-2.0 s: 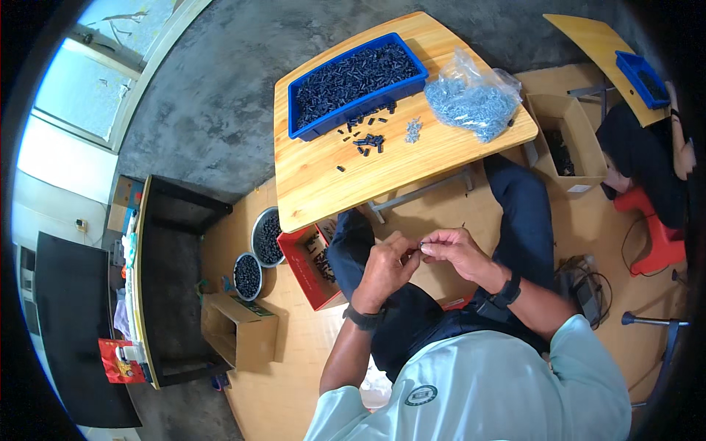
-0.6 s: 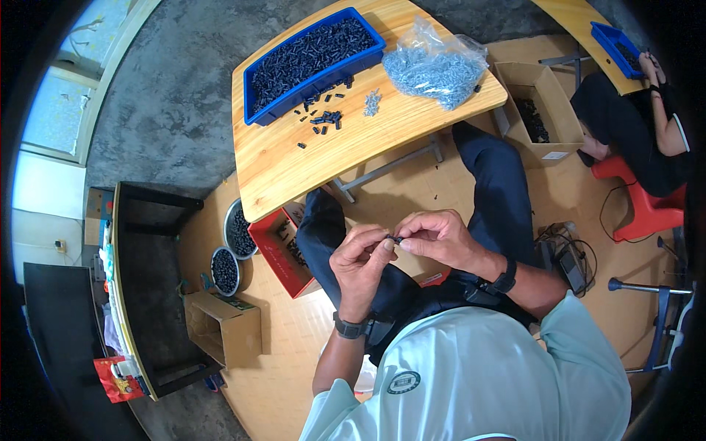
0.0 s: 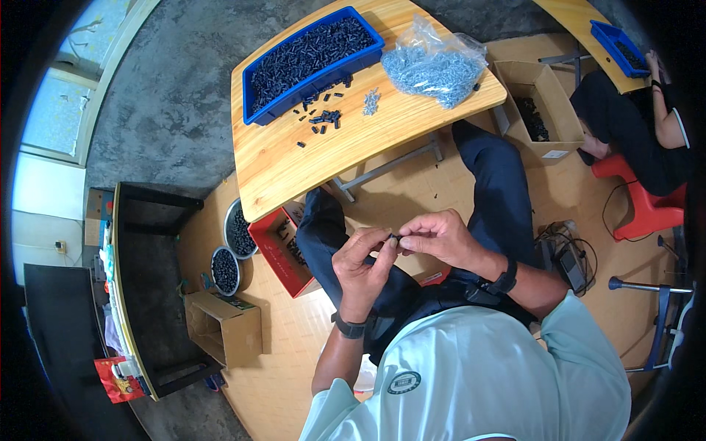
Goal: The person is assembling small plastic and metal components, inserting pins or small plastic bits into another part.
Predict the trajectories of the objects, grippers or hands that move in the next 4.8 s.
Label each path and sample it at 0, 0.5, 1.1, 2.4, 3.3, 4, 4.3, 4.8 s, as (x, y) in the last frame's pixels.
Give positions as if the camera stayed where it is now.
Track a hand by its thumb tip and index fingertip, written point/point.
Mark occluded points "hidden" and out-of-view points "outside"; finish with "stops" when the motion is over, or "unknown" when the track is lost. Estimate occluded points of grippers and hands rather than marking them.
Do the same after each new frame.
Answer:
small black plastic assembly: (396, 237) (396, 237) (397, 240) (401, 241) (403, 250) stops
left hand: (390, 240)/(389, 234) (395, 242)/(392, 236) (394, 245)/(394, 239) (408, 248)/(400, 228) (413, 255)/(404, 244) (418, 250)/(409, 240) stops
right hand: (404, 242)/(398, 237) (403, 245)/(397, 242) (404, 245)/(397, 243) (406, 242)/(400, 244) (409, 249)/(404, 255) (412, 242)/(407, 250) (412, 252)/(408, 259) (412, 250)/(409, 256)

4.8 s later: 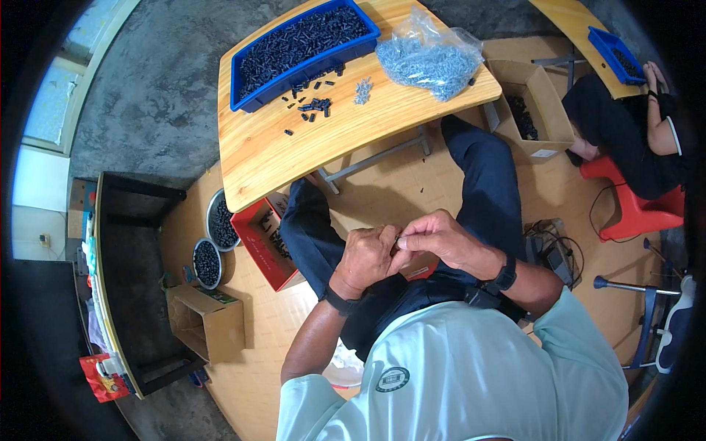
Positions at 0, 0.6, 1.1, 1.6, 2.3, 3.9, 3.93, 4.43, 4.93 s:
small black plastic sleeve: (288, 132) (288, 132) (288, 132) (288, 132) (288, 132) (304, 137) (304, 137) (320, 137) (346, 130)
left hand: (411, 246)/(399, 235) (416, 227)/(397, 225) (403, 237)/(387, 237) (237, 256)/(228, 256) (255, 174)/(253, 168) (302, 143)/(300, 139) (302, 144)/(301, 139) (321, 147)/(318, 144) (346, 141)/(344, 127)
right hand: (401, 243)/(398, 250) (408, 220)/(405, 228) (400, 228)/(397, 236) (411, 211)/(406, 221) (354, 132)/(350, 147) (329, 141)/(330, 154) (330, 141)/(330, 155) (336, 145)/(333, 148) (351, 135)/(345, 136)

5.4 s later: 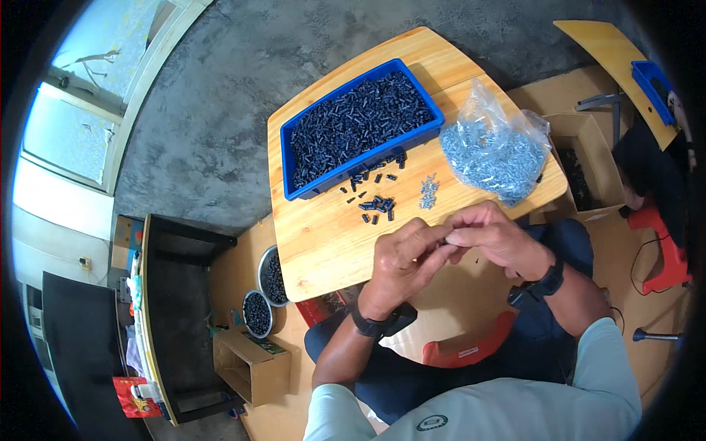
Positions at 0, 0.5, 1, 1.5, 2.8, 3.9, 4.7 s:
small black plastic sleeve: (443, 239) (441, 227) (444, 215) (445, 217) (433, 220) (433, 225) (430, 234)
small metal pin: hidden hidden hidden hidden (429, 218) (431, 225) (427, 232)
left hand: (449, 245)/(449, 229) (360, 218)/(356, 209) (403, 214)/(401, 207) (417, 207)/(416, 200) (424, 218)/(424, 217) (426, 227)/(426, 223) (423, 234)/(424, 233)
right hand: (451, 234)/(440, 238) (445, 233)/(440, 230) (445, 223)/(443, 222) (447, 224)/(444, 223) (435, 226)/(433, 223) (437, 231)/(437, 223) (434, 241)/(432, 235)

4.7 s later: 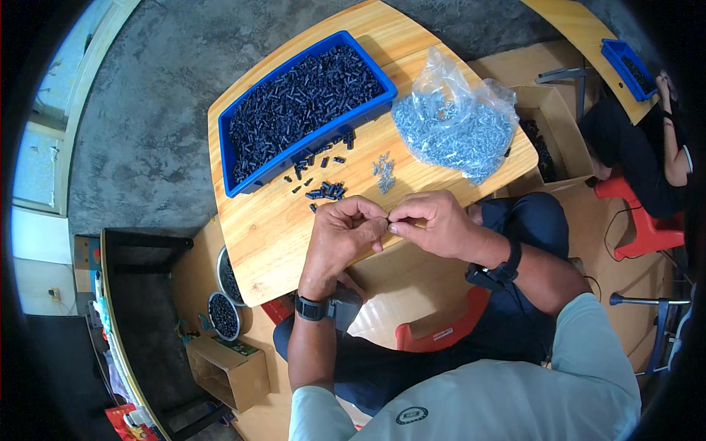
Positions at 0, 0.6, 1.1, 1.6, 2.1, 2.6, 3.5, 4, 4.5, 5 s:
small black plastic sleeve: (389, 222) (387, 219) (395, 206) (392, 205) (397, 209) (394, 206) (384, 213) (382, 225) stops
small black plastic insert: hidden hidden hidden hidden hidden hidden (324, 196) (377, 223) (368, 219) (376, 219)
left hand: (382, 222)/(383, 220) (382, 214)/(382, 209) (387, 209)/(387, 203) (388, 215)/(389, 198) (394, 217)/(392, 202) (345, 204)/(338, 194) (321, 207)/(319, 198) (369, 228)/(372, 217) (371, 226)/(374, 217) (375, 225)/(379, 216)
right hand: (395, 229)/(392, 222) (394, 224)/(388, 212) (395, 214)/(391, 204) (396, 210)/(391, 203) (400, 211)/(392, 208) (397, 212)/(394, 212) (388, 220)/(383, 218) (388, 232)/(383, 223) stops

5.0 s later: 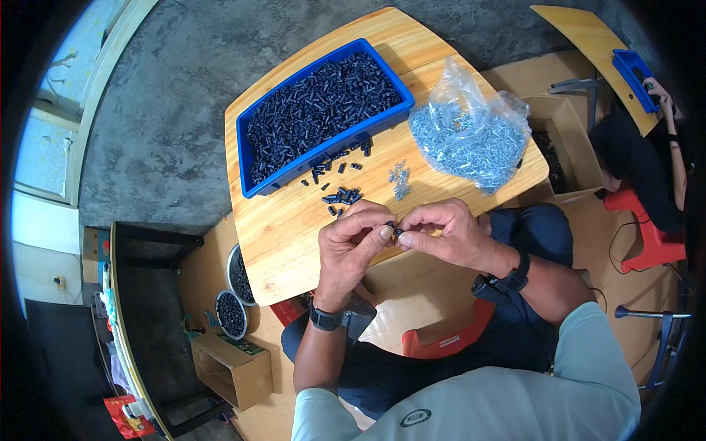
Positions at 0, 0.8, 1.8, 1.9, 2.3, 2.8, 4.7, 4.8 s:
left hand: (390, 231)/(394, 222) (393, 231)/(393, 221) (392, 228)/(396, 218) (392, 228)/(396, 218) (393, 228)/(398, 219) (395, 231)/(399, 220) (410, 252)/(404, 230) (410, 252)/(404, 231)
right hand: (404, 240)/(400, 234) (404, 237)/(400, 232) (405, 234)/(398, 236) (405, 235)/(398, 237) (405, 234)/(397, 237) (405, 234)/(399, 238) (406, 251)/(407, 255) (406, 251)/(406, 255)

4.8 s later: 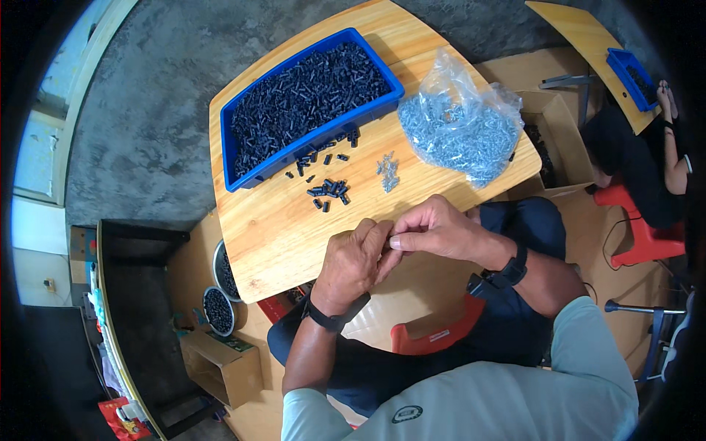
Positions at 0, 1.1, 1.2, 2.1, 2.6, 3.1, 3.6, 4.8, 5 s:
left hand: (398, 247)/(392, 225) (407, 256)/(382, 248) (408, 258)/(384, 251) (408, 258)/(383, 251) (409, 249)/(387, 246) (292, 289)/(275, 280) (242, 298)/(237, 294) (350, 222)/(344, 218) (359, 221)/(356, 212)
right hand: (394, 246)/(394, 250) (393, 255)/(388, 261) (394, 254)/(390, 260) (394, 252)/(391, 258) (395, 249)/(393, 254) (379, 238)/(371, 244) (372, 238)/(365, 246) (362, 222)/(353, 217) (363, 216)/(355, 214)

